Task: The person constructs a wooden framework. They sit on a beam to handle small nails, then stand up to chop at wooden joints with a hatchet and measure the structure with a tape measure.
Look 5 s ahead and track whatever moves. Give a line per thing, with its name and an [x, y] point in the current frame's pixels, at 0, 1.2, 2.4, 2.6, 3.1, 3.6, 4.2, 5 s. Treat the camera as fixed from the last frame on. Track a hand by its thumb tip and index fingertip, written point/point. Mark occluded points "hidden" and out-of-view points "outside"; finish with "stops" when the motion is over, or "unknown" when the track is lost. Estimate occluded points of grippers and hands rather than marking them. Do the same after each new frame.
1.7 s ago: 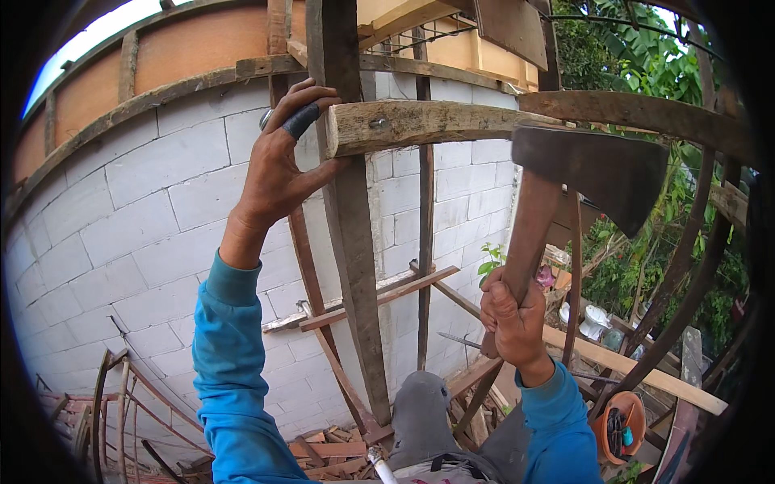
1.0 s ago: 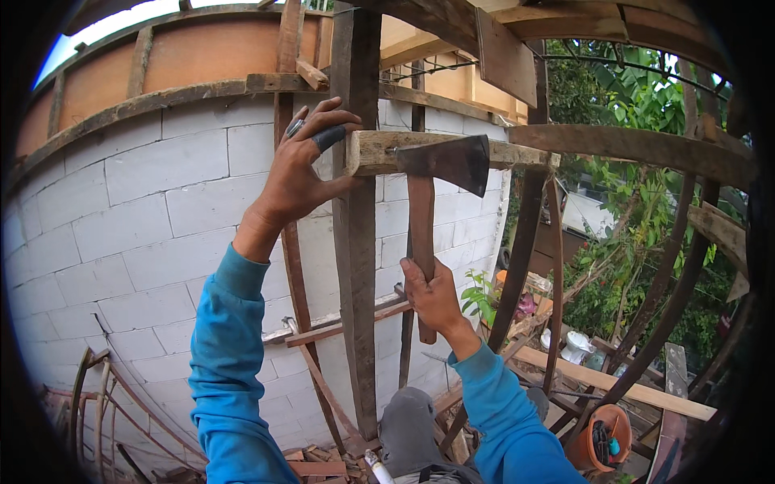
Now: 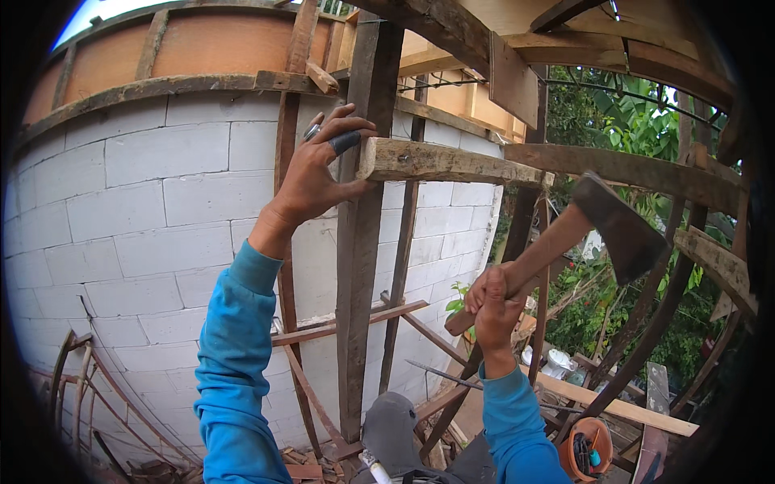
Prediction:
hatchet with wooden handle: [559, 238] [566, 232] [565, 231] [425, 214] [433, 241] [476, 371] [471, 394] [475, 400]
left hand: [368, 183]/[376, 141] [366, 180]/[373, 139] [364, 181]/[375, 137] [364, 177]/[375, 136] [357, 179]/[365, 137] [342, 172]/[332, 127] [341, 164]/[320, 127] [315, 213]/[293, 184]
right hand: [503, 268]/[489, 287] [510, 262]/[493, 279] [496, 262]/[485, 277] [428, 255]/[427, 272] [431, 293]/[427, 296] [462, 394]/[463, 404] [456, 403]/[458, 406] [462, 402]/[463, 410]

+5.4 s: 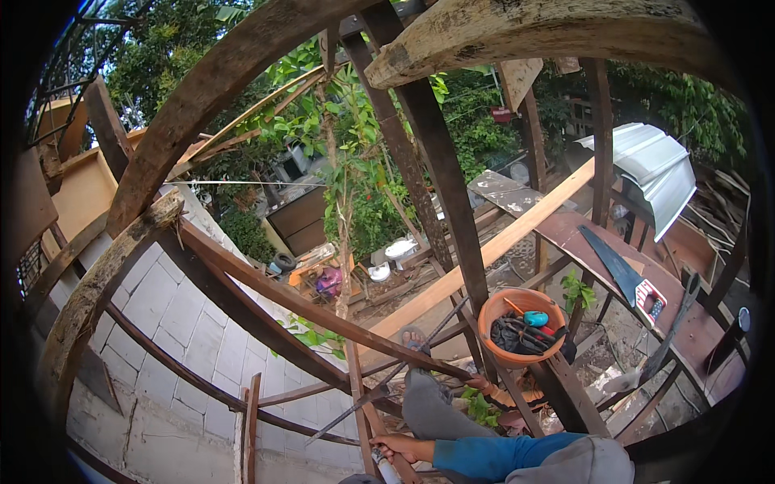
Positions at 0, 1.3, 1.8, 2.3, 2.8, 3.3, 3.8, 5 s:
hatchet with wooden handle: [374, 421] [373, 430] [381, 425] [378, 426] [380, 422] [386, 421] [378, 421] [358, 476]
right hand: [371, 440]/[381, 444] [373, 448]/[382, 452] [381, 443]/[389, 445] [379, 445]/[386, 446] [380, 442]/[388, 445] [385, 441]/[392, 442] [378, 441]/[385, 444] [511, 315]/[513, 314]

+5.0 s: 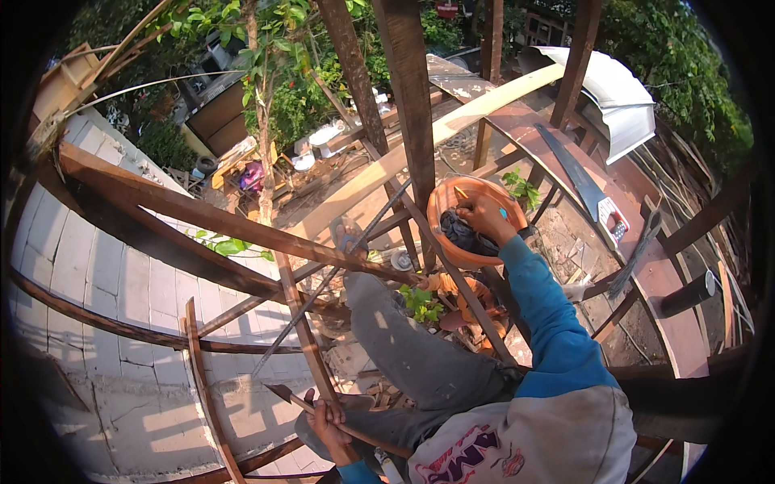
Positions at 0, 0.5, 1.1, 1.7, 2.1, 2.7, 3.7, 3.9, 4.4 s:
hatchet with wooden handle: [317, 414] [313, 424] [316, 419] [315, 426] [320, 422] [291, 394] [315, 304] [333, 285] [315, 298]
small metal nail: hidden hidden hidden hidden hidden hidden [330, 341] [239, 301] [82, 123]
teal tape measure: [503, 213] [503, 213] [482, 213] [449, 226] stops
left hand: [320, 402]/[312, 392] [318, 416]/[311, 406] [322, 411]/[317, 402] [318, 418]/[314, 409] [327, 417]/[321, 413] [302, 385]/[292, 377] [325, 347]/[318, 350] [229, 312]/[231, 303] [64, 147]/[67, 137]
right hand: [458, 208]/[459, 208] [457, 222]/[454, 212] [478, 223]/[489, 207] [486, 212]/[486, 209] [483, 210]/[481, 209] [439, 230]/[443, 228] [348, 325]/[348, 327] [356, 324]/[354, 331] [346, 333]/[351, 342]

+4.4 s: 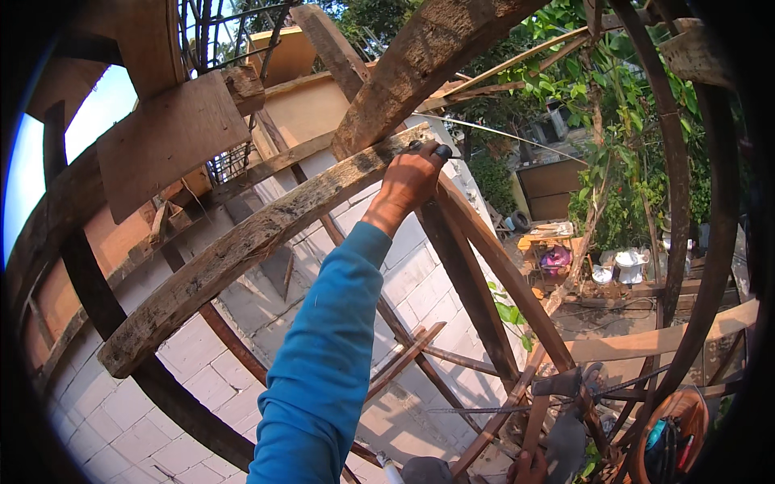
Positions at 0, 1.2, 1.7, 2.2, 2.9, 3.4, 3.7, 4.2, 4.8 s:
hatchet with wooden handle: [538, 414] [534, 289] [486, 176] [486, 160] [526, 254] [521, 266] [524, 273] [509, 272] [513, 265]
small metal nail: [458, 157] [425, 121] [424, 113] [429, 108] [415, 107] [419, 124] [415, 110] [422, 106] [418, 102]
left hand: [434, 164]/[439, 157] [414, 126]/[412, 122] [416, 125]/[417, 119] [413, 122]/[419, 116] [415, 120]/[410, 110] [416, 127]/[416, 119] [414, 117]/[414, 112] stops
right hand: [526, 453]/[521, 460] [533, 349]/[532, 352] [481, 222]/[490, 219] [475, 189]/[484, 188] [513, 302]/[509, 302] [512, 305]/[507, 309] [512, 309]/[507, 313] [503, 310]/[499, 314] [508, 299]/[504, 306]

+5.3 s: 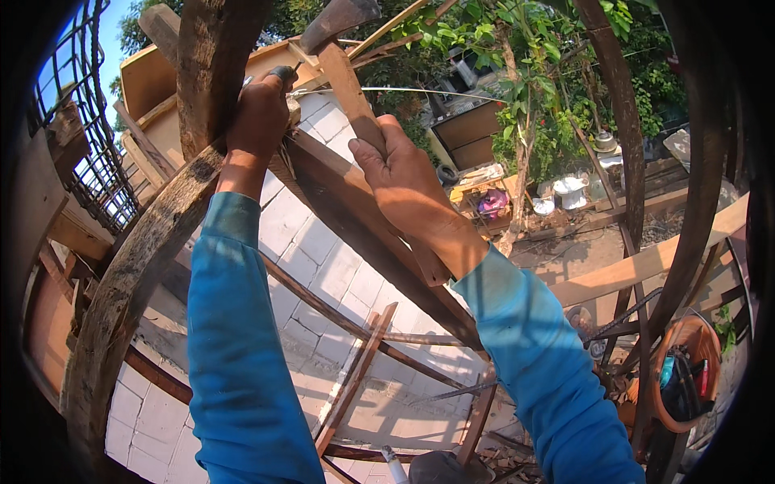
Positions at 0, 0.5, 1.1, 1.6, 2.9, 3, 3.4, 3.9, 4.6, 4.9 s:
hatchet with wooden handle: [351, 99] [417, 78] [360, 128] [427, 156] [377, 107] [473, 80] [437, 82] [527, 117] [396, 120] [351, 116]
small metal nail: [297, 67] [305, 69] [303, 75] [283, 99] stops
left hand: [286, 82]/[292, 75] [284, 92]/[294, 78] [283, 95]/[292, 84] [253, 197]/[231, 204] [199, 194]/[181, 189] [197, 196]/[179, 192] [201, 194]/[179, 190] [203, 194]/[182, 190] [203, 195]/[182, 191] [212, 182]/[188, 178]
right hand: [359, 142]/[371, 142] [384, 132]/[393, 136] [371, 175]/[384, 176] [426, 211]/[428, 211] [371, 156]/[381, 155] [420, 128]/[424, 130] [395, 142]/[407, 144] [417, 134]/[417, 141] [378, 164]/[389, 160] [363, 148]/[377, 147]

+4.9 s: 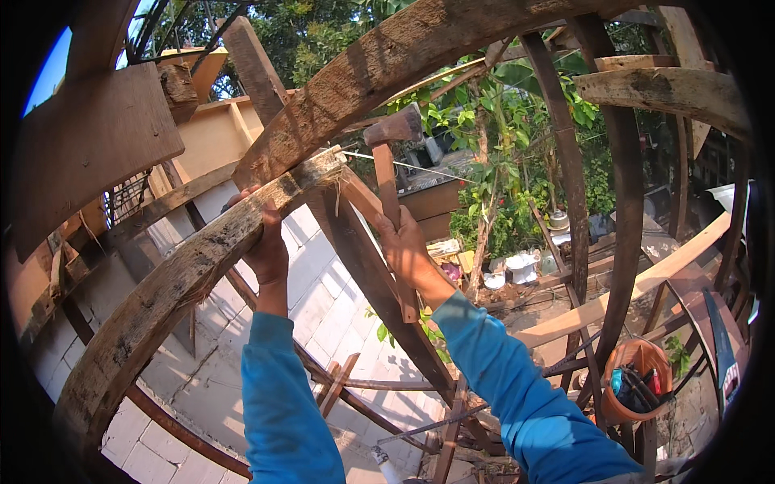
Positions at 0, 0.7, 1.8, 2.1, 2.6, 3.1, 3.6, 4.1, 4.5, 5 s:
hatchet with wooden handle: [387, 184] [456, 270] [476, 366] [475, 370] [501, 367] [494, 372] [491, 367] [491, 367] [491, 368] [480, 373]
left hand: [273, 204]/[250, 194] [264, 212]/[243, 202] [258, 209]/[242, 201] [259, 211]/[249, 202] [280, 204]/[260, 193] [291, 219]/[295, 230] [345, 240]/[322, 216] [183, 99]/[166, 80] [184, 132]/[169, 142] [186, 122]/[172, 132]
right hand: [394, 207]/[399, 208] [441, 310]/[444, 314] [468, 399]/[469, 392] [468, 398]/[469, 392] [488, 391]/[490, 376] [486, 391]/[488, 379] [482, 389]/[483, 380] [481, 393]/[481, 381] [482, 392]/[481, 385] [473, 402]/[473, 398]

